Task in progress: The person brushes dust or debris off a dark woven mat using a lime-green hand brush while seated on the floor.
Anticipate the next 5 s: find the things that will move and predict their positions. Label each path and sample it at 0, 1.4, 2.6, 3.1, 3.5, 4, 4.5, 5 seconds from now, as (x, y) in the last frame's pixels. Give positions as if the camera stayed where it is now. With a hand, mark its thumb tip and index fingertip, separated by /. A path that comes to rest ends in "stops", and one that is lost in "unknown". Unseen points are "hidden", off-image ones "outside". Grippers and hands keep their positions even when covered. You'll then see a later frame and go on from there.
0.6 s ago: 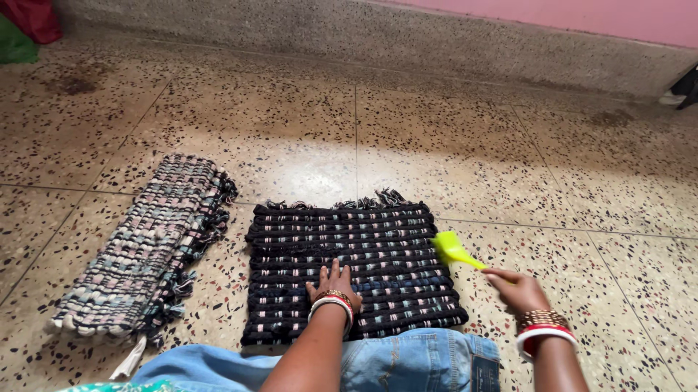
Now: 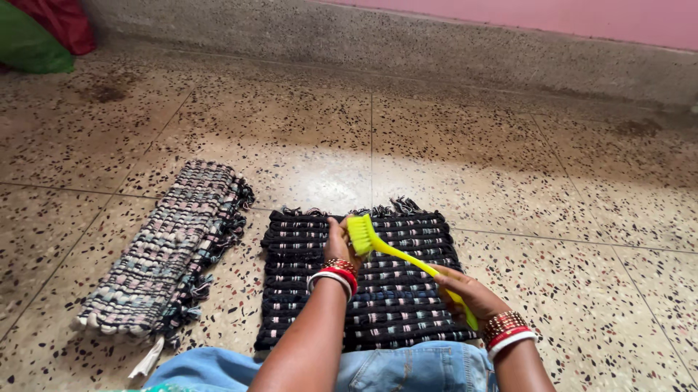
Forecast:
lime-green hand brush: (399, 255) (392, 257) (374, 248) (447, 248) (351, 245) (339, 230) (329, 226) (372, 230)
left hand: (330, 218)/(354, 216) (347, 229)/(346, 231) (328, 290)/(303, 262) (329, 296)/(308, 266) (327, 300)/(314, 271) (325, 302)/(316, 279) stops
right hand: (438, 277)/(427, 272) (433, 276)/(430, 278) (386, 272)/(384, 257) (450, 262)/(454, 250) (360, 271)/(352, 263) (342, 254)/(338, 243) (337, 250)/(332, 242) (378, 251)/(374, 243)

